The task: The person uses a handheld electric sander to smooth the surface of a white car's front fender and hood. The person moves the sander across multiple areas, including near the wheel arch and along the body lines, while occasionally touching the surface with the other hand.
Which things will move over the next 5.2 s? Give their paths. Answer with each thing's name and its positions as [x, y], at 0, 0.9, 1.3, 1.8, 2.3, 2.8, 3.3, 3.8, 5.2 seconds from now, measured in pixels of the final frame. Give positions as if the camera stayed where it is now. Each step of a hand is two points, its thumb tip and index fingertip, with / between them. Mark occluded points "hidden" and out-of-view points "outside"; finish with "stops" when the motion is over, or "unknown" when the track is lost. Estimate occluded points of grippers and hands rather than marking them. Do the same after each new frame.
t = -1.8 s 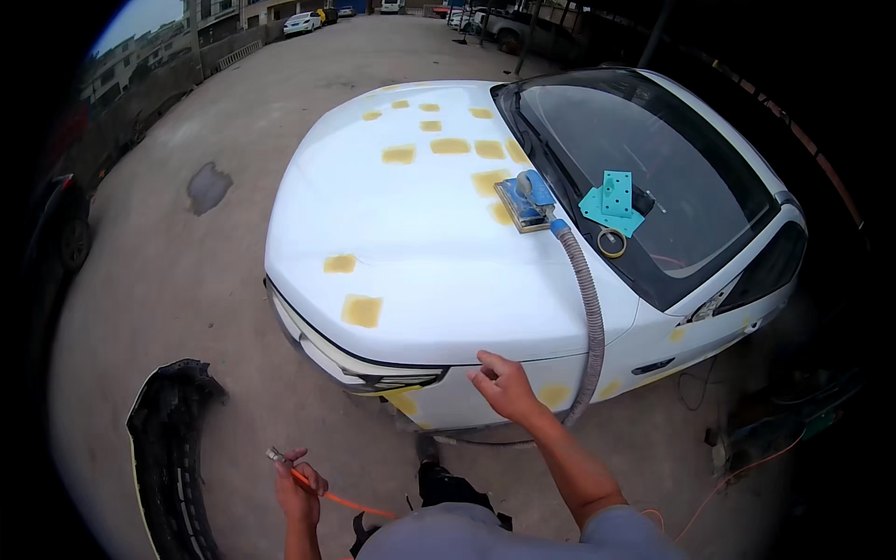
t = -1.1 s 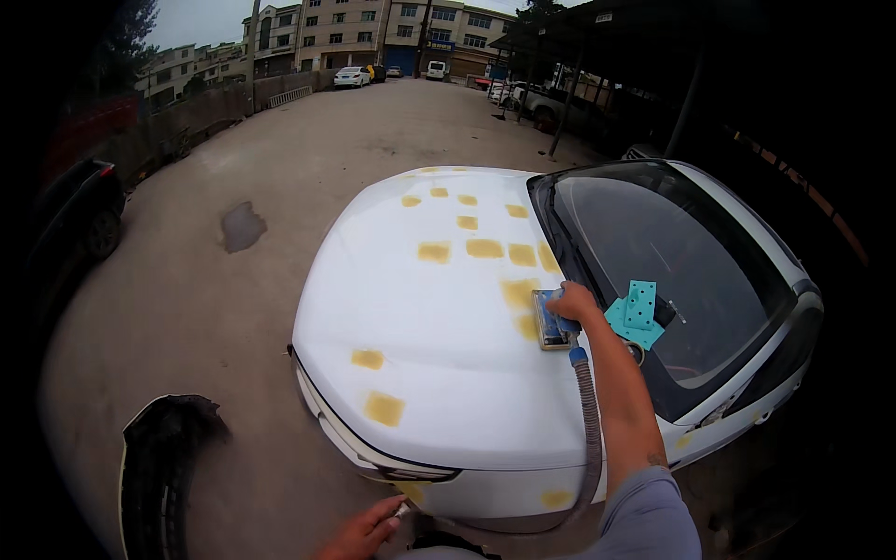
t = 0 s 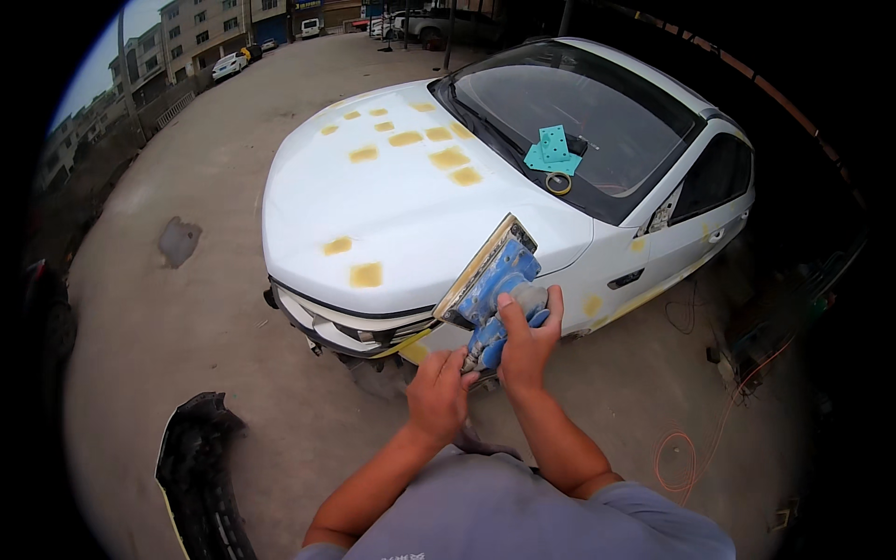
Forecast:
blue handheld sander with grey hose: [494, 281] [580, 372] [569, 400] [567, 403] [571, 409] [565, 413] [563, 412] [559, 408] [565, 417]
orange air hose with metal coupler: [466, 363] [528, 408] [432, 475] [432, 472] [434, 472] [430, 472] [433, 470] [434, 473] [430, 479]
left hand: [472, 373]/[465, 349] [523, 425]/[532, 388] [520, 454]/[524, 419] [523, 457]/[520, 426] [525, 462]/[523, 430] [522, 459]/[519, 430] [523, 463]/[520, 434] [523, 462]/[520, 432] [525, 466]/[516, 447]
right hand: [505, 298]/[542, 285] [601, 384]/[608, 383] [595, 415]/[595, 414] [592, 419]/[595, 416] [594, 424]/[594, 423] [586, 429]/[590, 425] [589, 427]/[589, 424] [581, 424]/[582, 420] [588, 433]/[590, 428]

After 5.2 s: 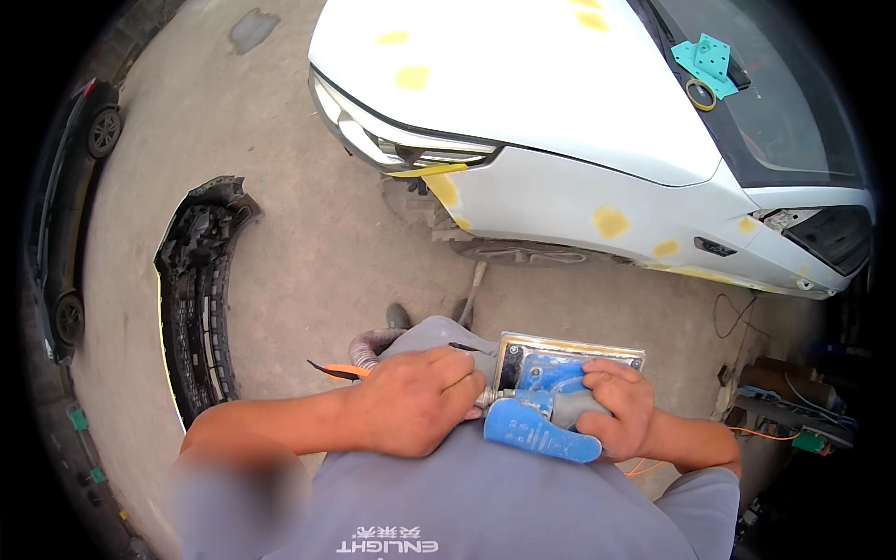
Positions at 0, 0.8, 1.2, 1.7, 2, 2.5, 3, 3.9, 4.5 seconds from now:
blue handheld sander with grey hose: [557, 395] [522, 287] [507, 271] [585, 309] [590, 317] [582, 270] [583, 253] [578, 254] [595, 249]
orange air hose with metal coupler: [347, 371] [453, 304] [349, 302] [512, 349] [507, 355] [490, 304] [530, 312] [531, 311] [520, 296]
left hand: [471, 418]/[476, 386] [454, 324]/[457, 298] [450, 303]/[452, 282] [500, 352]/[519, 324] [508, 361]/[521, 321] [513, 265]/[518, 259] [624, 149]/[638, 125] [623, 146]/[634, 123] [632, 149]/[636, 122]
right hand: [572, 423]/[577, 421] [528, 358]/[556, 301] [531, 304]/[545, 280] [581, 339]/[598, 316] [596, 346]/[594, 317] [569, 280]/[595, 297] [564, 270]/[587, 276] [558, 269]/[586, 269] [575, 259]/[604, 265]

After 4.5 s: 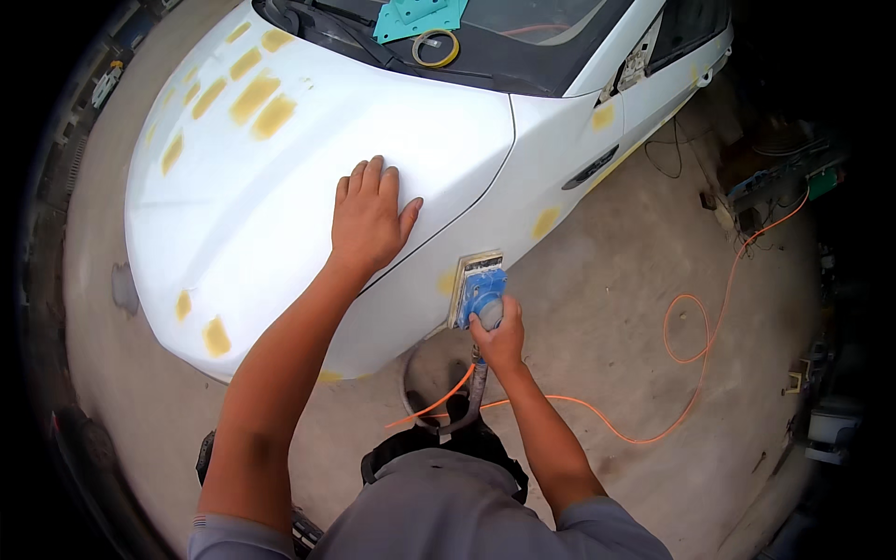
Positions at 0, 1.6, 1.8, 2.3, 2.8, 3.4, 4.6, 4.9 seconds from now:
blue handheld sander with grey hose: [480, 291] [476, 296] [470, 306] [471, 288] [467, 300] [461, 307] [456, 305] [455, 316]
orange air hose with metal coupler: [451, 393] [446, 397] [446, 403] [450, 398] [449, 401] [461, 405] [458, 404] [463, 411]
right hand: [471, 318]/[500, 296] [469, 319]/[499, 296] [463, 330]/[491, 307] [463, 319]/[490, 295] [460, 326]/[484, 303] [455, 334]/[478, 311] [450, 335]/[474, 314] [449, 341]/[471, 320]

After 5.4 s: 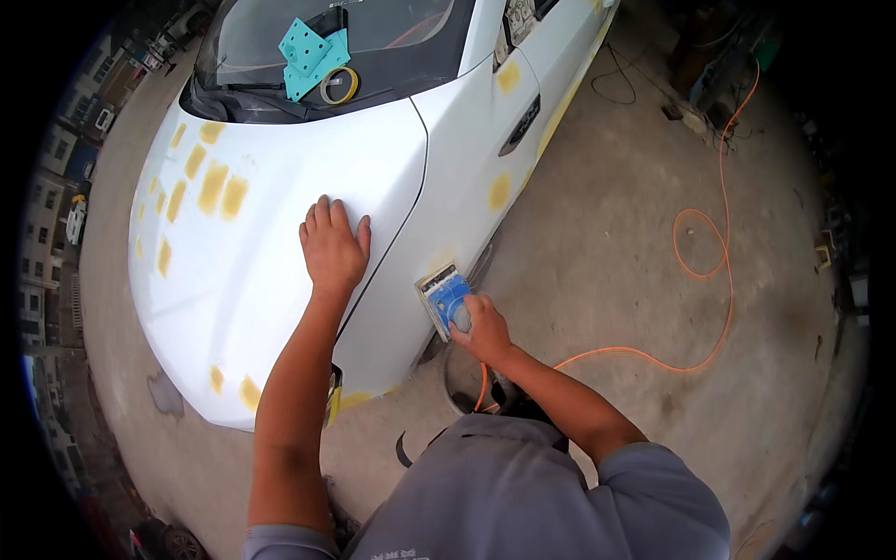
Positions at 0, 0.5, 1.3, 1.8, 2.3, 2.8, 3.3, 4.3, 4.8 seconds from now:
blue handheld sander with grey hose: [447, 300] [457, 276] [464, 283] [457, 287] [445, 301] [448, 293] [457, 274] [468, 273] [467, 280]
orange air hose with metal coupler: [483, 388] [474, 380] [454, 389] [450, 393] [446, 405] [441, 400] [429, 385] [438, 380] [446, 384]
right hand: [453, 327]/[467, 300] [459, 304]/[476, 276] [458, 301]/[481, 278] [455, 302]/[479, 278] [445, 315]/[472, 287] [445, 307]/[472, 283] [453, 283]/[484, 269] [462, 275]/[495, 264] [459, 288]/[491, 272]

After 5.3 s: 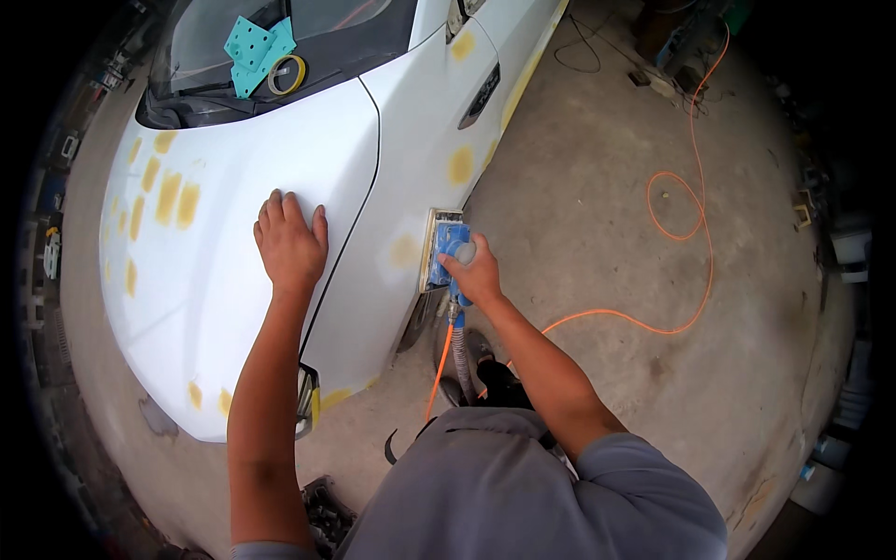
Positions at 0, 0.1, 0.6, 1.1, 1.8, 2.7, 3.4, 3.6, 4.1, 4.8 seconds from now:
blue handheld sander with grey hose: [448, 249] [437, 265] [425, 290] [430, 294] [431, 258] [432, 288] [434, 250] [405, 275] [422, 268] [412, 254]
orange air hose with metal coupler: [442, 360] [433, 377] [424, 395] [429, 398] [436, 370] [431, 391] [432, 364] [419, 387] [416, 385] [390, 375]
right hand: [439, 259]/[469, 239] [427, 277]/[458, 253] [420, 302]/[448, 277] [422, 312]/[449, 287] [421, 276]/[450, 248] [426, 303]/[453, 279] [424, 266]/[453, 243] [402, 292]/[432, 262] [412, 283]/[445, 260] [408, 260]/[447, 245]

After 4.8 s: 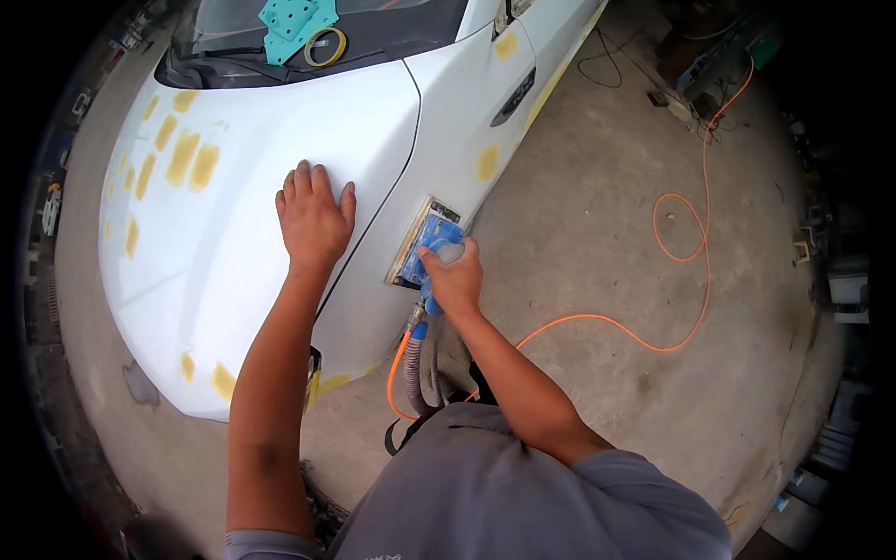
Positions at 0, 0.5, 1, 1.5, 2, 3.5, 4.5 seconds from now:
blue handheld sander with grey hose: [430, 245] [445, 253] [438, 255] [450, 241] [461, 306] [492, 208] [479, 197]
orange air hose with metal coupler: [395, 364] [413, 363] [420, 368] [434, 356] [444, 400] [424, 321] [454, 250]
right hand: [427, 250]/[465, 239] [436, 255]/[471, 247] [430, 268]/[464, 251] [438, 256]/[470, 238] [456, 332]/[489, 307] [505, 206]/[504, 208] [490, 189]/[496, 201]

